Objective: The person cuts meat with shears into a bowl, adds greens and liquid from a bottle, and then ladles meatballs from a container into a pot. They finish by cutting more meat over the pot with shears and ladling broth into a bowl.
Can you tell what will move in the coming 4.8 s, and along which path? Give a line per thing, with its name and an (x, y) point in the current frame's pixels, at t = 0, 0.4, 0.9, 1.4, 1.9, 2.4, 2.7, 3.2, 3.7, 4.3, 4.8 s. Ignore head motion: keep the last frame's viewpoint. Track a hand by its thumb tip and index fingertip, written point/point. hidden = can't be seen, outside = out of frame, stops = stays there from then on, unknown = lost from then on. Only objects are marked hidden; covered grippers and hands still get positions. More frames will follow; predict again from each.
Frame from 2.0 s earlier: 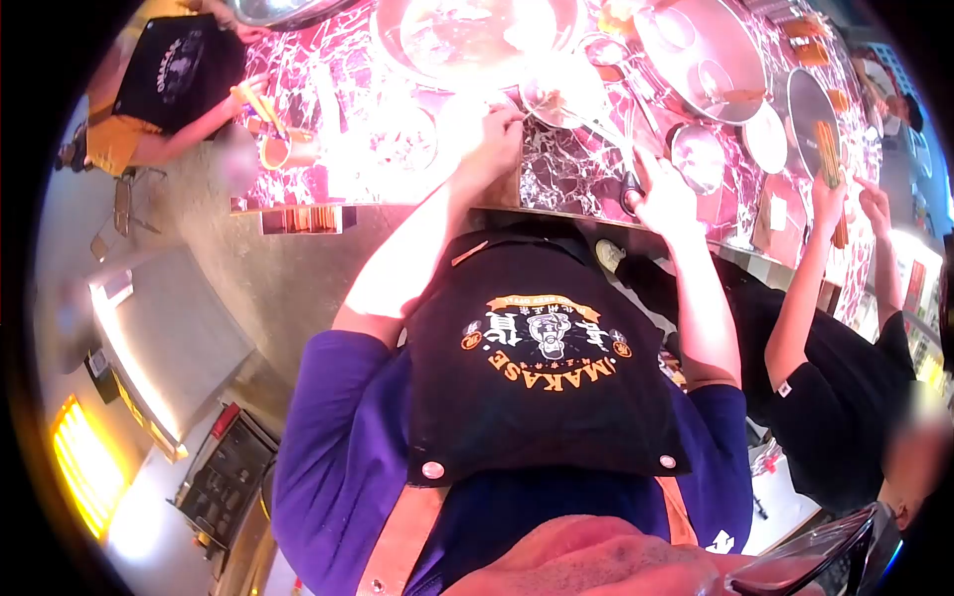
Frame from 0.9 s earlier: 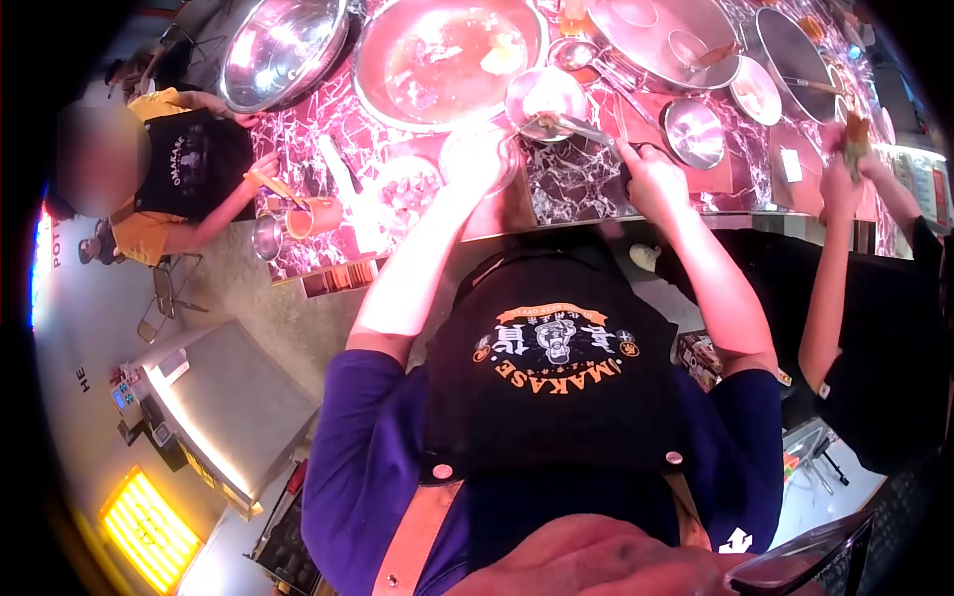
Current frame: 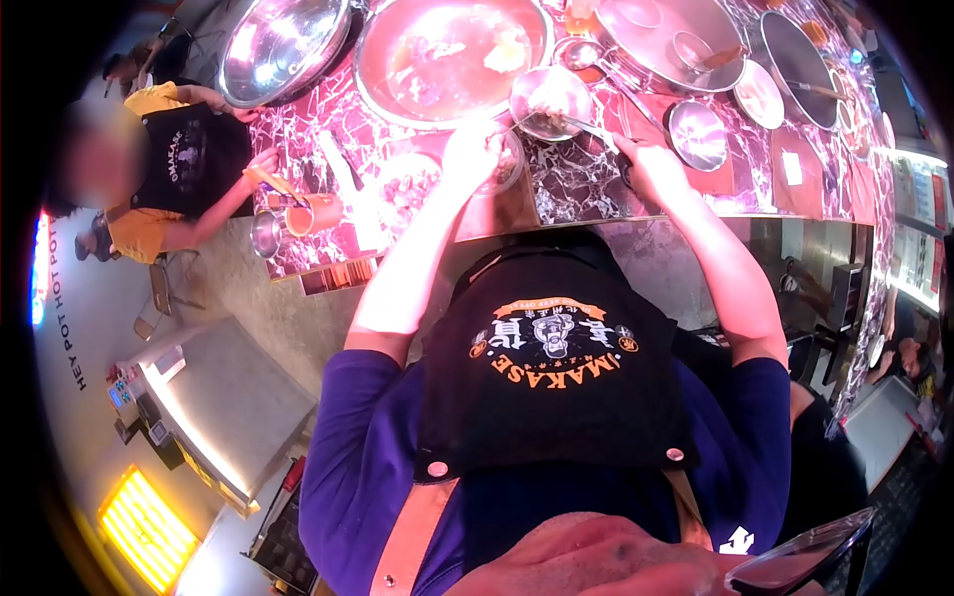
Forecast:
black-handled kitchen shears: (608, 139) (609, 132) (616, 93) (621, 105) (499, 167) (443, 224) (527, 179) (517, 149) (477, 162) (520, 161) (529, 155)
thin metal meat fork: (516, 124) (534, 122) (542, 113) (479, 163) (413, 224) (369, 249) (401, 234) (449, 183) (401, 209) (374, 239) (449, 197)
left hand: (501, 136)/(505, 133) (516, 135)/(519, 128) (529, 135)/(523, 133) (542, 157)/(540, 157) (415, 258)/(413, 248) (367, 284)/(365, 275) (391, 261)/(391, 250) (438, 205)/(439, 198) (398, 250)/(394, 239) (371, 260)/(373, 249) (433, 215)/(438, 212)
right hand: (635, 168)/(619, 138) (636, 161)/(622, 128) (659, 123)/(638, 94) (661, 113)/(636, 99) (553, 181)/(506, 154) (483, 241)/(459, 210) (574, 209)/(546, 171) (562, 156)/(532, 137) (529, 178)/(488, 152) (561, 186)/(534, 152) (577, 164)/(543, 143)

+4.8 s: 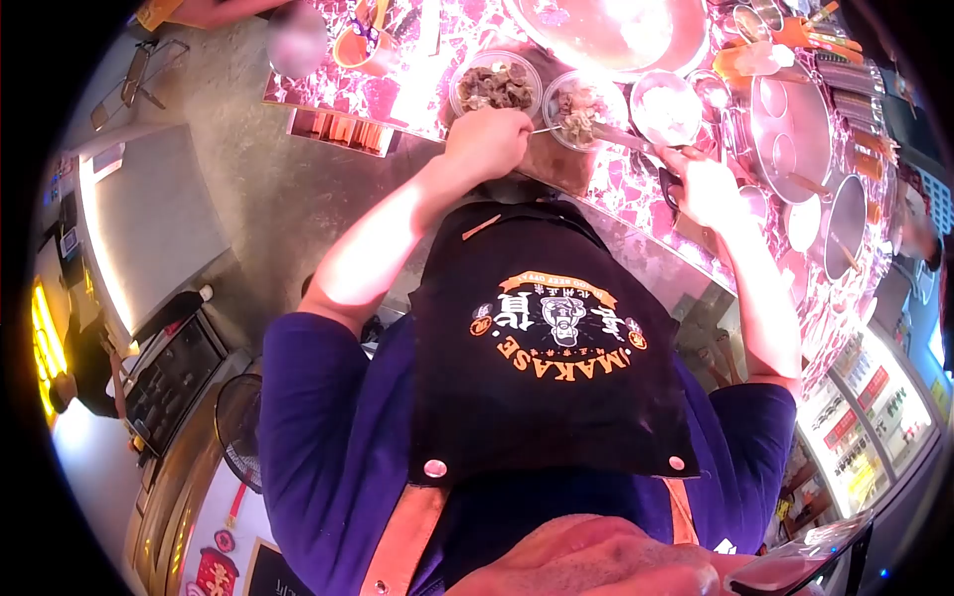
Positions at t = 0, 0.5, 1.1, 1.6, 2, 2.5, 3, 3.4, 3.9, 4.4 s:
black-handled kitchen shears: (644, 148) (662, 146) (652, 150) (593, 138) (556, 104) (530, 130) (634, 170) (646, 148) (612, 130) (621, 161)
thin metal meat fork: (549, 128) (557, 121) (476, 120) (435, 123) (426, 120) (435, 138) (458, 131) (515, 135) (484, 122) (443, 111)
left hand: (523, 135)/(524, 133) (528, 136)/(530, 128) (485, 142)/(491, 129) (412, 148)/(416, 139) (408, 142)/(415, 134) (412, 164)/(418, 155) (429, 165)/(432, 152) (489, 151)/(492, 142) (460, 147)/(462, 137) (411, 147)/(414, 137)
right hand: (678, 186)/(664, 148) (695, 195)/(680, 150) (682, 205)/(671, 150) (621, 187)/(615, 133) (592, 136)/(570, 103) (562, 172)/(550, 131) (668, 223)/(659, 177) (682, 185)/(664, 147) (645, 168)/(635, 138) (643, 209)/(638, 165)

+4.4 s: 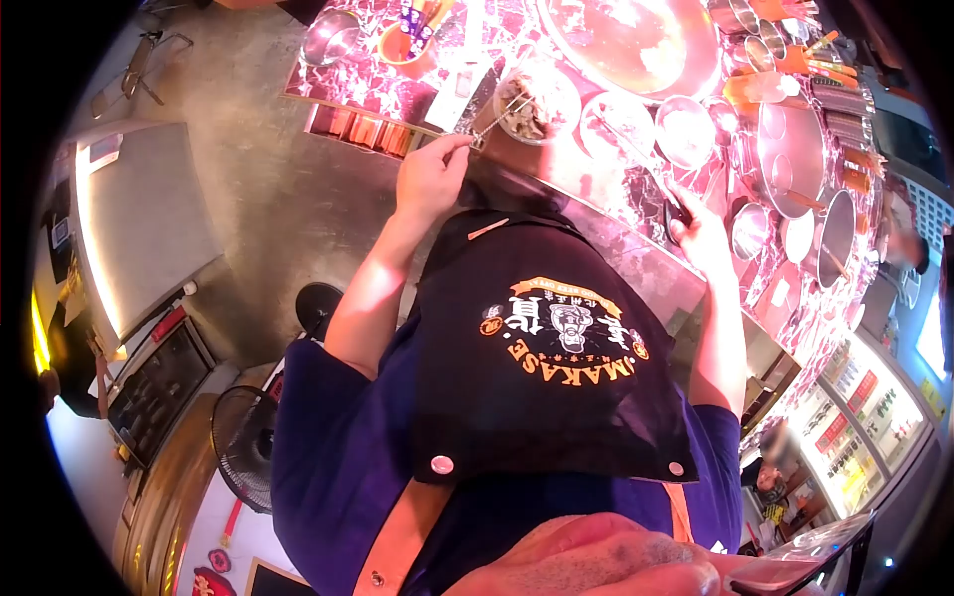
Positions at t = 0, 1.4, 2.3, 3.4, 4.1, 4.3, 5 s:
black-handled kitchen shears: (656, 179) (685, 199) (580, 138) (565, 125) stops
thin metal meat fork: (499, 118) (473, 123) (483, 91) hidden hidden hidden (523, 73)
clear plastic bowl full of meat: (537, 103) (537, 103) (537, 103) (540, 106) (567, 118) (597, 138) (617, 130)
clear plastic bowl with some meat: (617, 130) (617, 130) (617, 130) (620, 136) (721, 230) (734, 232) (723, 191)
left hand: (465, 150)/(466, 140) (473, 161)/(470, 155) (469, 122)/(478, 121) (494, 106)/(496, 111) (526, 124)/(524, 116) (555, 153)/(555, 152) (572, 154)/(574, 148)
right hand: (674, 223)/(672, 183) (704, 238)/(703, 202) (608, 194)/(609, 153) (630, 170)/(633, 165) (715, 260)/(717, 264) (725, 263)/(729, 265) (700, 233)/(694, 227)

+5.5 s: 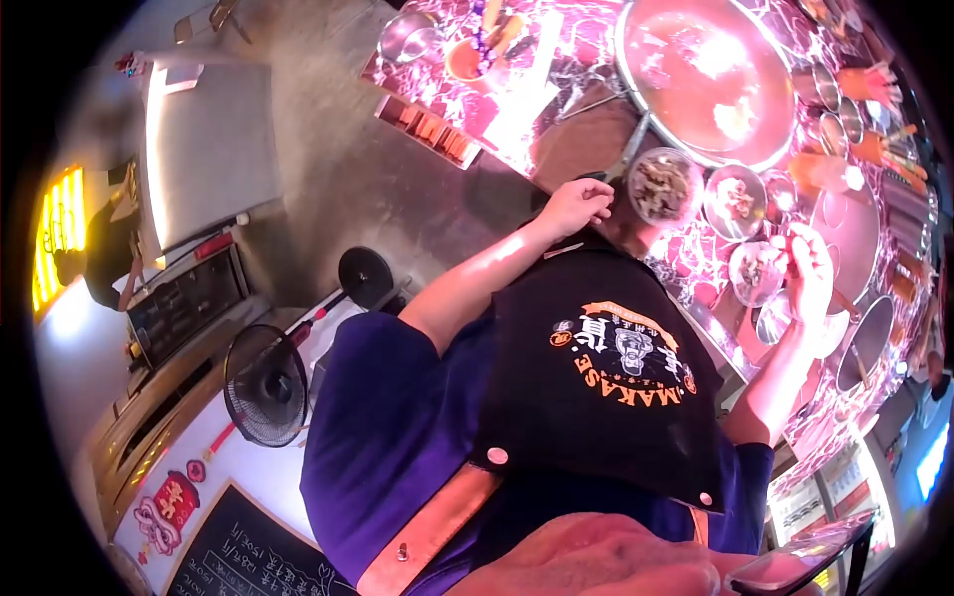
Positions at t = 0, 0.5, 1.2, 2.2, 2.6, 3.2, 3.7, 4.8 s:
clear plastic bowl full of meat: (663, 186) (663, 186) (663, 186) (663, 186) (663, 186) (665, 190) (723, 156) (797, 108)
left hand: (607, 198)/(611, 195) (531, 190)/(536, 185) (553, 185)/(548, 185) (556, 182)/(549, 187) (563, 183)/(555, 185) (627, 197)/(631, 199) (688, 155)/(690, 157) (776, 103)/(778, 107)
right hand: (793, 240)/(787, 225) (698, 195)/(694, 178) (691, 226)/(692, 211) (739, 257)/(736, 245) (733, 262)/(730, 249) (853, 161)/(858, 160) (855, 154)/(855, 152) (868, 139)/(864, 125)

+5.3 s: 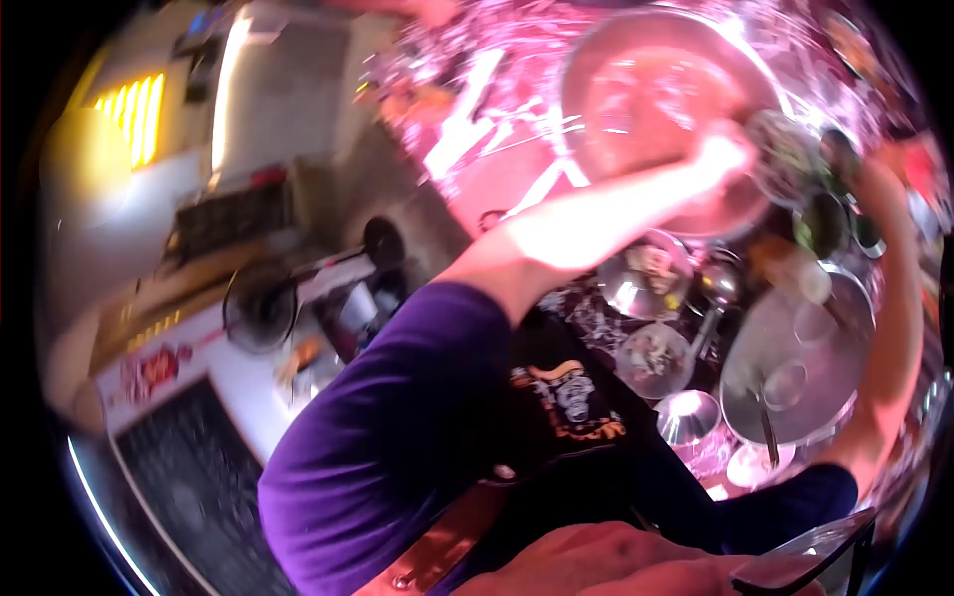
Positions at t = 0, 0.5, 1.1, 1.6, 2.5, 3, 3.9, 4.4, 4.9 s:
clear plastic bowl full of meat: (783, 156) (781, 164) (781, 171) (774, 176) (489, 184) (484, 182) (484, 182) (484, 182) (490, 187)
metal garnish tongs: (854, 193) (851, 181) (883, 238) (844, 214) hidden hidden hidden hidden hidden
squeeze bottle of amber liquid: (789, 270) (789, 270) (789, 270) (789, 270) (785, 265) (677, 296) (517, 240) (755, 272) (806, 264)
left hand: (746, 158)/(742, 161) (751, 153)/(744, 161) (740, 160)/(739, 165) (734, 165)/(729, 171) (466, 210)/(466, 213) (436, 206)/(444, 206) (403, 199)/(407, 200) (404, 214)/(408, 215) (451, 201)/(458, 198)
right hand: (849, 178)/(854, 176) (880, 213)/(880, 210) (887, 263)/(890, 259) (867, 256)/(871, 239) (764, 251)/(801, 278) (648, 313)/(673, 270) (482, 256)/(507, 232) (722, 283)/(751, 269) (800, 257)/(817, 275)

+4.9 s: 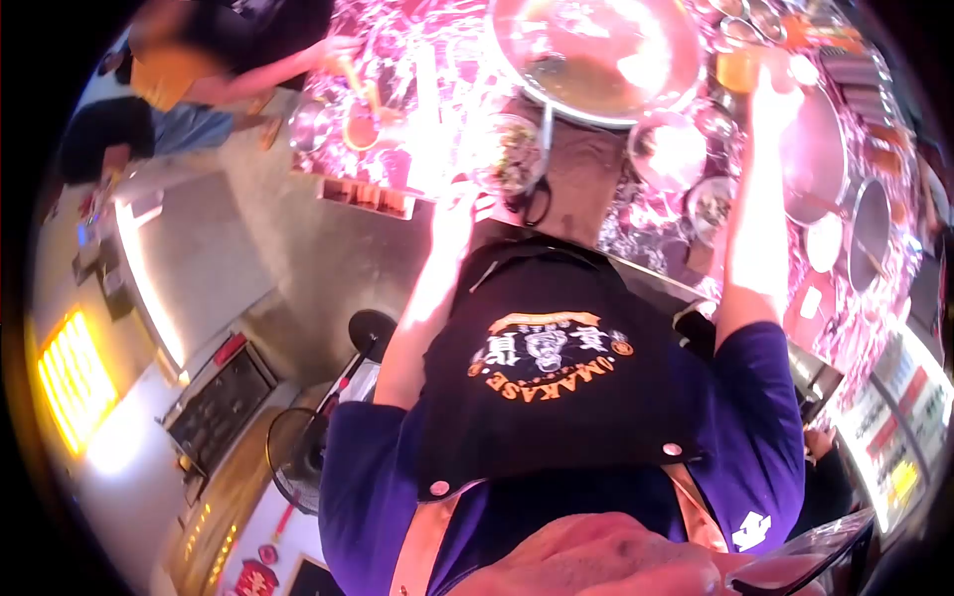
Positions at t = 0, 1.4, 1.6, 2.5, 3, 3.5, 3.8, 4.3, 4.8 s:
clear plastic bowl full of meat: (504, 155) (697, 228) (776, 276) (855, 337) (872, 324) (886, 295) stops
second black-handled kitchen shears: hidden (835, 321) (839, 321) (856, 331) stops
long steel sauce ladle: hidden (862, 294) (862, 294) (886, 270) (879, 263) (891, 281) (902, 301) (908, 307) (885, 273)
left hand: (472, 190)/(476, 186) (678, 256)/(677, 240) (766, 293)/(764, 284) (848, 331)/(848, 334) (868, 318)/(868, 320) (883, 292)/(882, 294) (887, 288)/(884, 292) (883, 285)/(882, 287) (879, 288)/(878, 291)
right hand: (756, 63)/(770, 70) (840, 335)/(842, 335) (846, 333)/(848, 333) (899, 286)/(898, 281) (894, 282)/(891, 276) (900, 308)/(899, 301) (909, 336)/(908, 329) (902, 347)/(904, 342) (894, 284)/(892, 279)

